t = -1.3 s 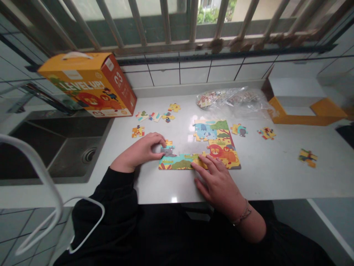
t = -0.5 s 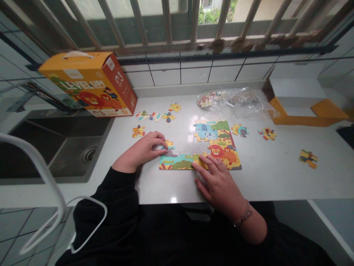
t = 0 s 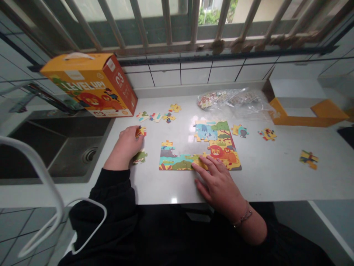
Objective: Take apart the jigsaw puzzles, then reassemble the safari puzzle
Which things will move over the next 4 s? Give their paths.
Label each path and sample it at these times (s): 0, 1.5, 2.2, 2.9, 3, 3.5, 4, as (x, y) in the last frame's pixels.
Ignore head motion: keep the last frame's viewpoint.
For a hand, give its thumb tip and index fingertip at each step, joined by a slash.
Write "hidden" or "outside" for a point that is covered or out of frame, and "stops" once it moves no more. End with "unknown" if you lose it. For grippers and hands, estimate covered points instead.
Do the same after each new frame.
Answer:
yellow and blue puzzle piece: (169, 117) (176, 128) (177, 132) stops
green tree puzzle piece: (140, 157) (140, 157) (140, 157) (145, 151) (149, 146) (169, 136) (157, 127)
left hand: (142, 136)/(139, 128) (172, 134)/(173, 124) (143, 131)/(147, 127) (145, 157)/(142, 149) (149, 152)/(146, 144) (168, 141)/(167, 139) (155, 131)/(156, 129)

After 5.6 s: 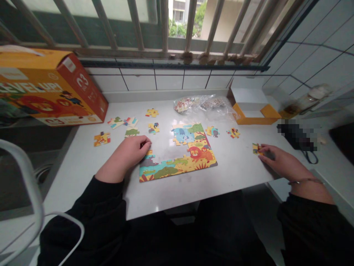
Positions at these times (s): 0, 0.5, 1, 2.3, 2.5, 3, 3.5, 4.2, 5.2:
yellow puzzle piece with brown trunk: (258, 149) (242, 145) (145, 145) (142, 146) stops
orange tiger puzzle piece: (102, 139) (102, 139) (102, 139) (102, 139) (102, 139) (105, 140) (108, 141) (141, 137) (154, 146)
left hand: (150, 144)/(149, 147) (142, 138)/(143, 140) (127, 133)/(129, 136) (145, 146)/(144, 143) (145, 148)/(144, 143) (116, 135)/(112, 132) (117, 142)/(108, 141) (146, 137)/(138, 134) (146, 146)/(148, 146)
right hand: (261, 155)/(260, 153) (242, 150)/(246, 145) (150, 152)/(148, 146) (153, 149)/(148, 152) (153, 150)/(148, 153) (155, 149)/(148, 153) (163, 136)/(157, 137) (146, 149)/(145, 132) (155, 151)/(153, 145)

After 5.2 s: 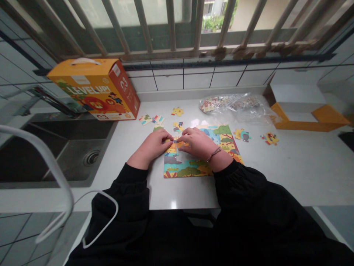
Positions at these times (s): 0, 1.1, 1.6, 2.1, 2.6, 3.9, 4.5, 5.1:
yellow and blue puzzle piece: (179, 126) (179, 126) (183, 128) (183, 128) (183, 129) (184, 130) (188, 133) (194, 144)
left hand: (172, 142)/(173, 142) (174, 138)/(177, 132) (171, 135)/(176, 132) (172, 135)/(176, 132) (173, 134)/(175, 128) (177, 134)/(178, 128) (181, 145)/(181, 145) (180, 144)/(181, 145)
right hand: (179, 148)/(177, 142) (183, 136)/(181, 126) (191, 133)/(186, 122) (192, 133)/(189, 120) (195, 130)/(192, 118) (190, 129)/(185, 124) (191, 137)/(186, 127) (199, 148)/(191, 143)

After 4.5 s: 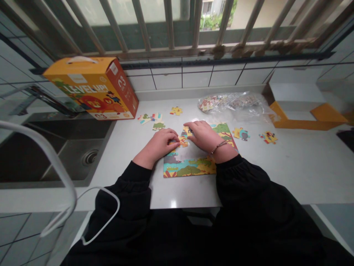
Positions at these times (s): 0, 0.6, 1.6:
yellow and blue puzzle piece: (187, 132) (192, 144) (196, 138)
right hand: (189, 136)/(185, 126) (198, 147)/(190, 142) (200, 142)/(194, 125)

